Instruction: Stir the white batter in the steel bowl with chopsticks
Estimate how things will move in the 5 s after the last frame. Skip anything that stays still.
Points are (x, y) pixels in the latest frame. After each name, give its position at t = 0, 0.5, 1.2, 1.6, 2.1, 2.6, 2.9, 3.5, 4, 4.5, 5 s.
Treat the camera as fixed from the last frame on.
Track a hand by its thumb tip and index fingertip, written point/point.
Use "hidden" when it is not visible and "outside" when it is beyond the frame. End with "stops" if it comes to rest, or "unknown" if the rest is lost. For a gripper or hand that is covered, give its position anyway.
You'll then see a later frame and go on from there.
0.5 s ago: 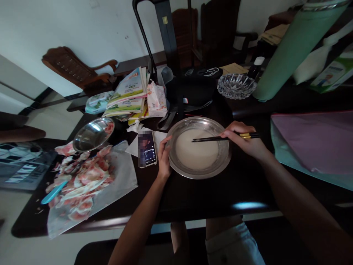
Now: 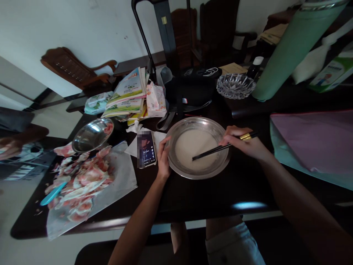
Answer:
pair of black chopsticks with gold bands: (225, 146) (244, 135) (229, 136) (232, 145) (230, 136) (224, 147) (231, 137) (220, 143) (232, 146) (236, 134) (219, 147)
right hand: (222, 137)/(222, 146) (242, 121)/(237, 136) (226, 129)/(226, 137) (233, 129)/(232, 143) (228, 128)/(226, 137) (220, 139)/(221, 147) (227, 129)/(226, 138) (216, 139)/(217, 144) (231, 130)/(230, 144) (233, 125)/(230, 136) (215, 142)/(217, 148)

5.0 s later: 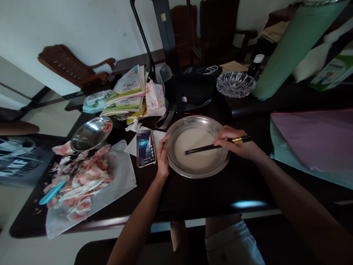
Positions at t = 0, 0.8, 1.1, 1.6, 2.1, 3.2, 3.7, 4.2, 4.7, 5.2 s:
pair of black chopsticks with gold bands: (218, 146) (218, 145) (239, 134) (219, 142) (229, 146) (229, 136) (222, 144) (234, 144) (238, 134) (220, 143)
right hand: (215, 141)/(217, 147) (218, 141)/(215, 146) (237, 123)/(232, 136) (216, 139)/(214, 143) (228, 135)/(226, 146) (225, 129)/(223, 138) (218, 138)/(218, 145) (234, 129)/(232, 143) (233, 124)/(231, 135) (215, 139)/(215, 145)

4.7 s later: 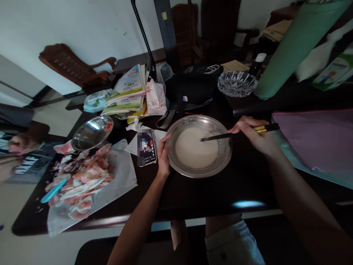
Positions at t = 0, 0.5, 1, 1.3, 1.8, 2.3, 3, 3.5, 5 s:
pair of black chopsticks with gold bands: (239, 133) (220, 142) (244, 140) (220, 143) (233, 145) (243, 133) (238, 134) (222, 141) (226, 138)
right hand: (234, 123)/(232, 135) (216, 139)/(216, 144) (239, 125)/(237, 140) (215, 139)/(215, 145) (232, 129)/(231, 142) (239, 121)/(235, 135) (233, 125)/(230, 137) (217, 137)/(217, 142) (221, 133)/(221, 139)

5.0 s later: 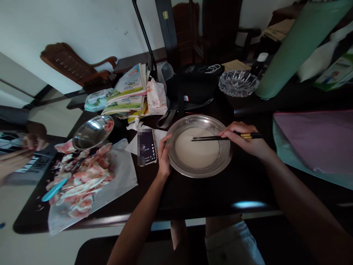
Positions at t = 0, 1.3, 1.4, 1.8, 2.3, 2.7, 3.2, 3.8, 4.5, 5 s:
pair of black chopsticks with gold bands: (227, 138) (228, 146) (223, 144) (249, 135) (225, 139) (245, 140) (233, 134) (221, 143) (219, 142) (232, 144)
right hand: (222, 133)/(222, 139) (224, 137)/(223, 146) (218, 140)/(217, 144) (245, 119)/(242, 135) (220, 135)/(220, 140) (241, 125)/(239, 141) (229, 127)/(228, 136) (217, 140)/(216, 144) (214, 140)/(214, 143) (231, 131)/(230, 143)

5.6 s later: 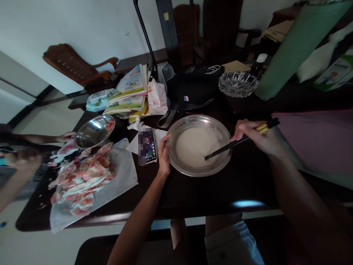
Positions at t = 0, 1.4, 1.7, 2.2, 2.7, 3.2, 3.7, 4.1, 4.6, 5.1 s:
pair of black chopsticks with gold bands: (242, 139) (223, 145) (235, 132) (230, 136) (225, 138) (224, 137) (223, 139) (231, 143) (238, 139) (240, 134)
left hand: (169, 143)/(171, 136) (150, 160)/(138, 142) (142, 149)/(135, 140) (136, 149)/(137, 143) (138, 149)/(139, 143) (134, 152)/(135, 145) (134, 152)/(138, 148) (144, 154)/(136, 145) (148, 157)/(137, 144) (149, 158)/(138, 144)
right hand: (236, 127)/(234, 141) (219, 137)/(219, 146) (231, 123)/(230, 134) (225, 129)/(223, 137) (221, 133)/(220, 139) (220, 133)/(220, 139) (218, 135)/(218, 141) (228, 131)/(227, 142) (236, 123)/(232, 138) (236, 121)/(233, 135)

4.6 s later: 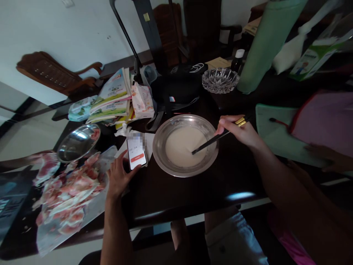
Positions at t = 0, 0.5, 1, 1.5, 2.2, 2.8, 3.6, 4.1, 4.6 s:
pair of black chopsticks with gold bands: (221, 135) (223, 131) (210, 134) (206, 138) (209, 137) (212, 133) (222, 134) (222, 130) (211, 133)
left hand: (138, 163)/(126, 151) (140, 163)/(127, 151) (140, 162)/(126, 150) (130, 158)/(127, 150) (128, 154)/(128, 148) (136, 144)/(138, 137) (153, 147)/(162, 146) stops
right hand: (217, 121)/(216, 135) (216, 119)/(217, 132) (205, 128)/(207, 137) (201, 135)/(203, 140) (203, 135)/(206, 140) (206, 130)/(208, 135) (219, 118)/(220, 133) (219, 119)/(219, 132) (206, 130)/(207, 136)

